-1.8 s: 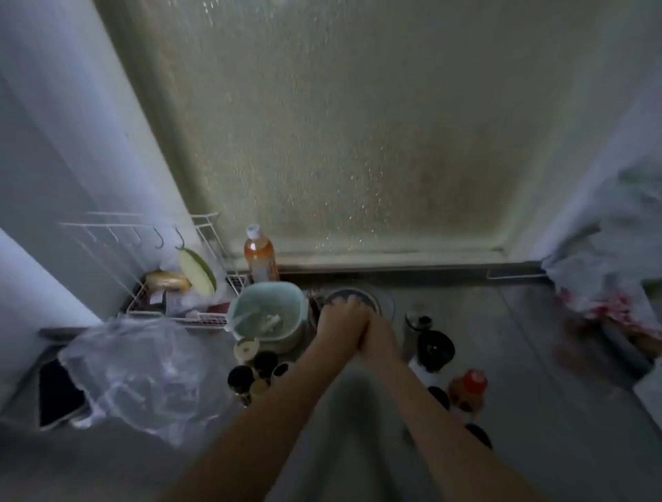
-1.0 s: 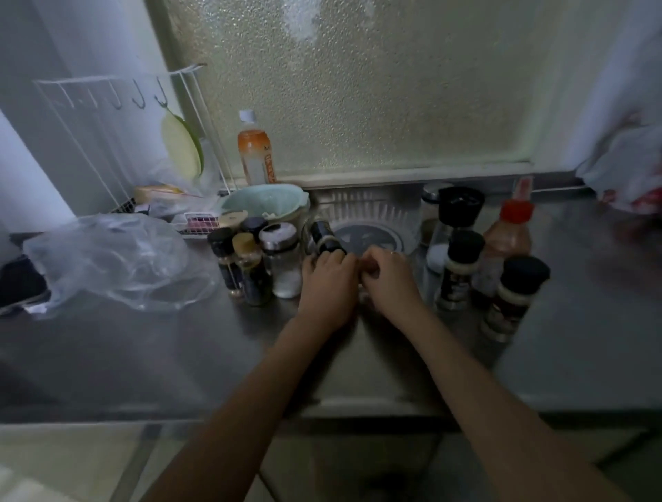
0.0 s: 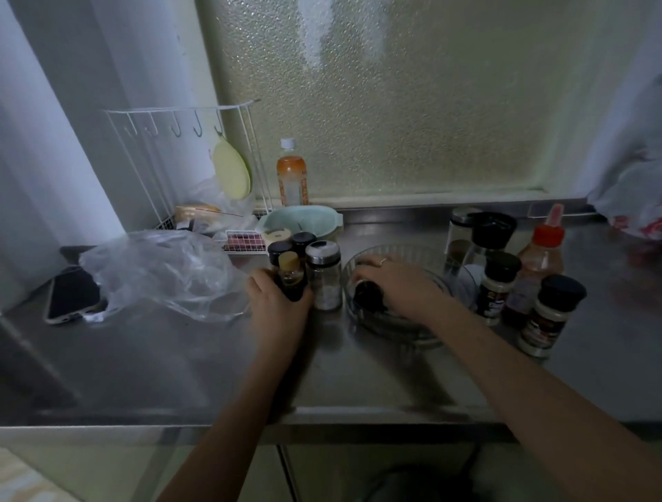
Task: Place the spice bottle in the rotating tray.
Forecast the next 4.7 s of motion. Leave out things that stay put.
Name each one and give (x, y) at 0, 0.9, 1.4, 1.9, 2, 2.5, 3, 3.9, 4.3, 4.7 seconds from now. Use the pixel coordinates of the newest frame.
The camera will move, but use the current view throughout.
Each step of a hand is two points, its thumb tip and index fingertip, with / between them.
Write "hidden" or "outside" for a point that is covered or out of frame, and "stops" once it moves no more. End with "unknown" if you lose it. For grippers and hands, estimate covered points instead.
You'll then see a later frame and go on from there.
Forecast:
clear round rotating tray: (398, 298) (398, 298) (398, 298) (398, 298) (398, 298) (398, 298) (411, 302) stops
black-capped spice bottle: (367, 287) (399, 244) stops
small gold-capped bottle: (292, 276) (379, 267) stops
black-capped spice bottle: (494, 288) (487, 293) (441, 262) (425, 277) stops
steel-lidded shaker of white seasoning: (325, 275) (325, 275) (325, 270) (323, 266) (344, 264) (400, 283) (375, 226) stops
black-capped spice bottle: (549, 316) (549, 316) (549, 316) (549, 316) (547, 319) (534, 257) (452, 286) (385, 282) stops
black-capped spice bottle: (278, 256) (278, 256) (278, 256) (278, 256) (278, 256) (278, 256) (278, 256) (367, 264) (381, 283) (358, 267)
sauce bottle with red nozzle cap: (536, 269) (536, 269) (536, 269) (536, 269) (536, 269) (536, 269) (536, 269) (516, 226) (460, 260) (415, 271)
left hand: (307, 288)/(276, 277) (382, 281)/(358, 259) (343, 280)/(305, 275) (346, 273)/(316, 265) (368, 274)/(339, 260) (409, 299)/(375, 290) (363, 292)/(342, 282) (390, 278)/(365, 259) (393, 298)/(372, 273) (341, 282)/(326, 258)
right hand: (384, 294)/(353, 275) (477, 269)/(486, 246) (423, 250)/(426, 215) (547, 254)/(579, 238) (539, 278)/(580, 257) (500, 255)/(543, 221) (426, 289)/(459, 241) (486, 228)/(519, 209) (440, 265)/(449, 248) (496, 242)/(524, 225)

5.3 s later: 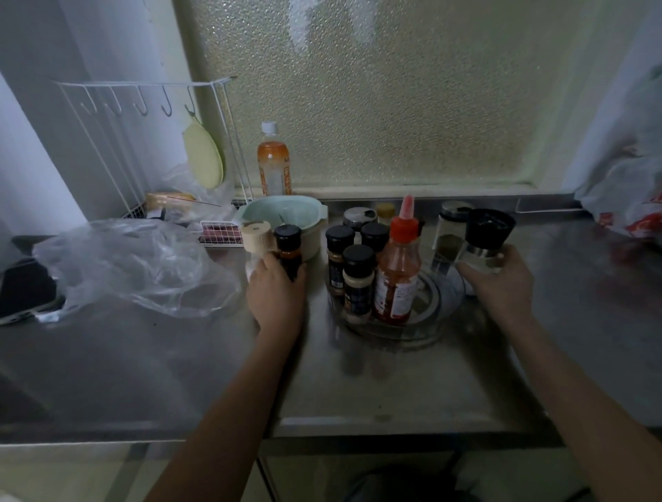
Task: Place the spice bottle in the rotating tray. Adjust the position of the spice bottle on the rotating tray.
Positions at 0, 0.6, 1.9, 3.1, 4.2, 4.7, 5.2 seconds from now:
black-capped bottle of orange spice: (289, 254) (315, 268) (331, 254) stops
glass salt grinder with black top: (482, 248) (433, 256) (393, 232) stops
beige-capped salt bottle: (258, 245) (258, 245) (261, 243) (399, 282) (364, 263) (391, 279) (372, 281)
steel-lidded shaker of brown spice: (451, 234) (451, 234) (451, 234) (450, 279) (434, 290) (471, 288) (427, 295)
left hand: (300, 265)/(276, 263) (336, 274)/(309, 270) (290, 264)/(263, 247) (423, 305)/(383, 270) (380, 279)/(354, 258) (402, 298)/(385, 263) (380, 308)/(358, 279)
right hand: (458, 261)/(484, 254) (405, 270)/(424, 256) (456, 242)/(490, 213) (426, 288)/(452, 264) (408, 300)/(435, 281) (435, 289)/(462, 275) (400, 300)/(429, 280)

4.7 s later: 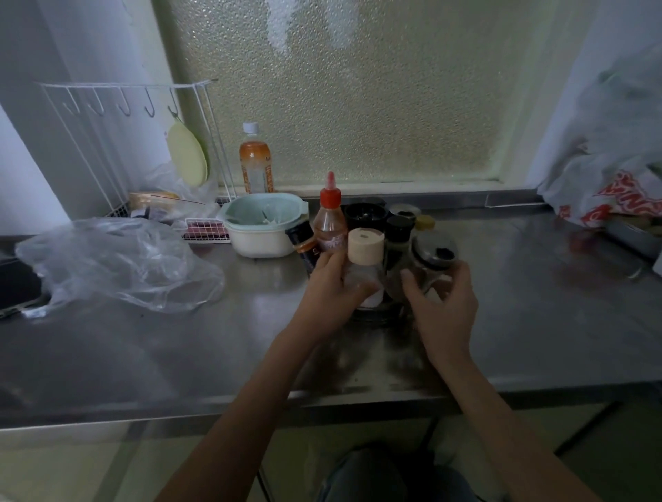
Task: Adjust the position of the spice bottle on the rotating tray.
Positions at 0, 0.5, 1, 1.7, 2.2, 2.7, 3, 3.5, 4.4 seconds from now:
small gold-capped bottle: (424, 225) (424, 225) (424, 225) (424, 225) (424, 225) (424, 225) (424, 225) (411, 260) (450, 278)
steel-lidded shaker of white seasoning: (404, 212) (404, 212) (404, 212) (404, 212) (428, 204) (326, 228) (332, 263) (339, 209) (339, 209)
black-capped bottle of orange spice: (304, 244) (304, 244) (323, 226) (322, 220) stops
beige-capped salt bottle: (365, 266) (349, 269) (333, 266) (335, 264) (282, 243) (273, 245) (289, 248) (295, 250) (387, 259)
steel-lidded shaker of brown spice: (427, 265) (391, 273) (364, 274) stops
left hand: (376, 282)/(360, 252) (357, 293)/(336, 268) (324, 236)/(320, 249) (328, 244)/(325, 228) (294, 241)/(276, 225) (288, 240)/(271, 232) (301, 245)/(285, 233) (308, 250)/(290, 235) (405, 268)/(370, 239)
right hand: (404, 273)/(428, 260) (373, 284)/(400, 266) (426, 276)/(428, 273) (436, 240)/(450, 216) (428, 201)/(443, 185) (312, 222)/(330, 190) (318, 250)/(335, 226) (409, 275)/(417, 257) (430, 280)/(442, 269)

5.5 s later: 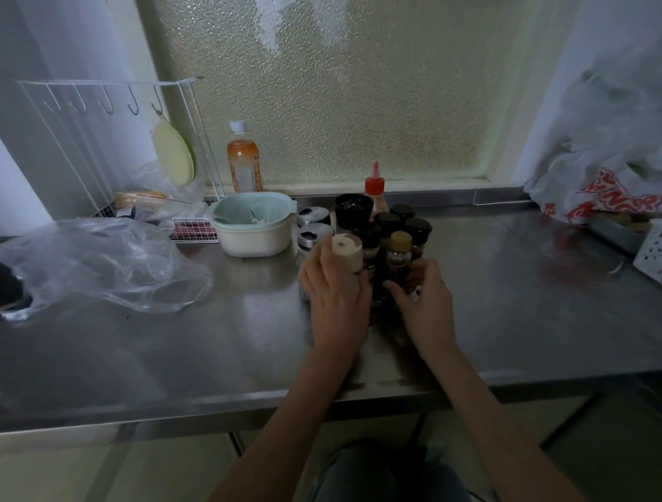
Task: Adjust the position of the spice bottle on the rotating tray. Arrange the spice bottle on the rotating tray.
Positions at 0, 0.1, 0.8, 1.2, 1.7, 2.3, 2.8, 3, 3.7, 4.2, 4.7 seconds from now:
small gold-capped bottle: (397, 265) (395, 264) (333, 250) stops
sauce bottle with red nozzle cap: (375, 191) (375, 191) (375, 191) (375, 191) (375, 191) (375, 191) (375, 191) (375, 191) (375, 191) (375, 191) (388, 210)
black-capped bottle of orange spice: hidden hidden hidden hidden (428, 201) (376, 172) (304, 233) (306, 237) (298, 239) stops
glass salt grinder with black top: (354, 211) (354, 211) (354, 211) (354, 211) (354, 211) (362, 213) (368, 215) (374, 207) (386, 185) (388, 210) (385, 203)
beige-capped salt bottle: (346, 261) (342, 264) (309, 240) (310, 230) (314, 233) hidden hidden hidden (309, 221) stops
left hand: (362, 272)/(323, 235) (361, 274)/(305, 237) (328, 257)/(313, 236) (328, 258)/(315, 224) (337, 259)/(322, 227) (360, 211)/(331, 166) (325, 237)/(311, 233) (328, 245)/(308, 238) (318, 247)/(301, 244) stops
right hand: (386, 280)/(405, 269) (384, 282)/(404, 269) (336, 311)/(329, 287) (414, 235)/(408, 210) (418, 218)/(421, 192) (378, 158)/(407, 128) (339, 213)/(373, 199) (343, 205)/(377, 192) (370, 152)/(391, 149) (370, 210)/(386, 196) (400, 225)/(405, 231)

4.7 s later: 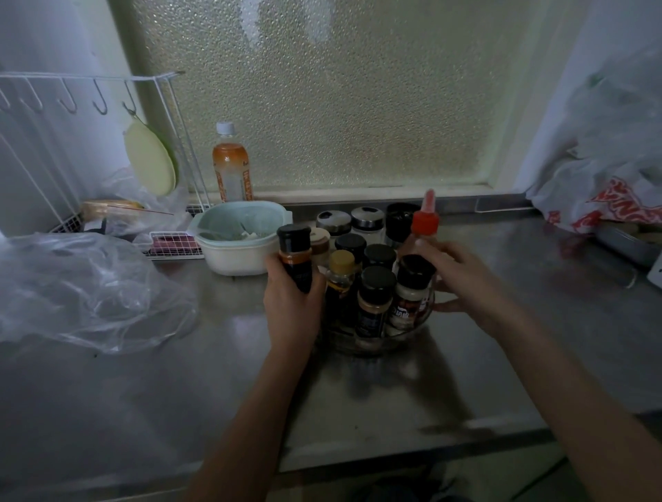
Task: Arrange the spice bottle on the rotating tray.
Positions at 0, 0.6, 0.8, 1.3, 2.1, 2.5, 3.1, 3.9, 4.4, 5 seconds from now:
small gold-capped bottle: (340, 282) (340, 282) (340, 282) (340, 282) (342, 276) (303, 284) (302, 284) (306, 290) (314, 295) (359, 302)
black-capped spice bottle: (411, 292) (411, 292) (412, 294) (385, 258) (393, 264) (393, 264) (393, 264) (393, 264) (393, 281) (403, 281)
sauce bottle with red nozzle cap: (421, 240) (432, 254) stops
black-capped bottle of orange spice: (296, 259) (299, 261) (291, 261) (324, 279) (414, 289) (381, 295) (360, 273) stops
left hand: (319, 267)/(297, 262) (322, 270)/(303, 264) (317, 269)/(295, 265) (346, 287)/(323, 278) (344, 290)/(327, 265) (301, 278)/(301, 273) (294, 279)/(306, 282) (309, 280)/(310, 292) (317, 284)/(315, 294) (343, 288)/(343, 271)
right hand: (415, 243)/(417, 248) (439, 235)/(460, 220) (393, 310)/(417, 265) (392, 296)/(398, 286) (396, 301)/(409, 290) (369, 319)/(385, 292) (351, 306)/(365, 301) (333, 299)/(344, 310) (385, 301)/(395, 300) (349, 322)/(358, 290)

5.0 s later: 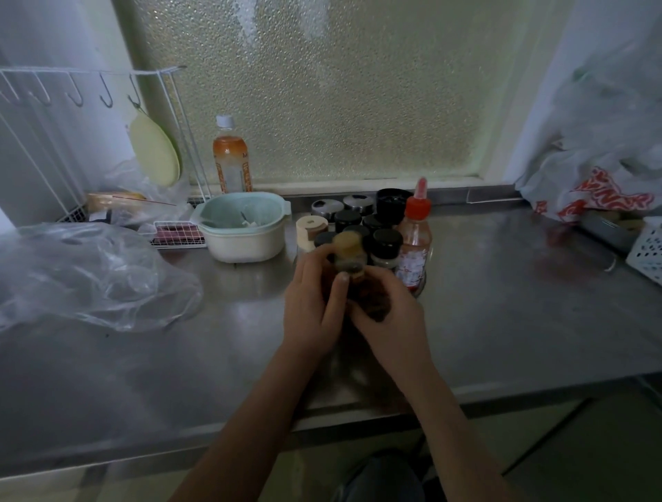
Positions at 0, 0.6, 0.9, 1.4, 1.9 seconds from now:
clear round rotating tray: (362, 285) (361, 285) (362, 286) (359, 278) (344, 243)
small gold-capped bottle: (354, 267) (375, 263) stops
left hand: (340, 266)/(339, 252) (309, 280)/(298, 274) (309, 275)/(297, 271) (346, 282)/(333, 281) (349, 260)/(331, 249)
right hand: (346, 300)/(354, 268) (365, 311)/(374, 313) (395, 312)/(402, 310) (380, 302)/(392, 299) (359, 259)/(368, 258)

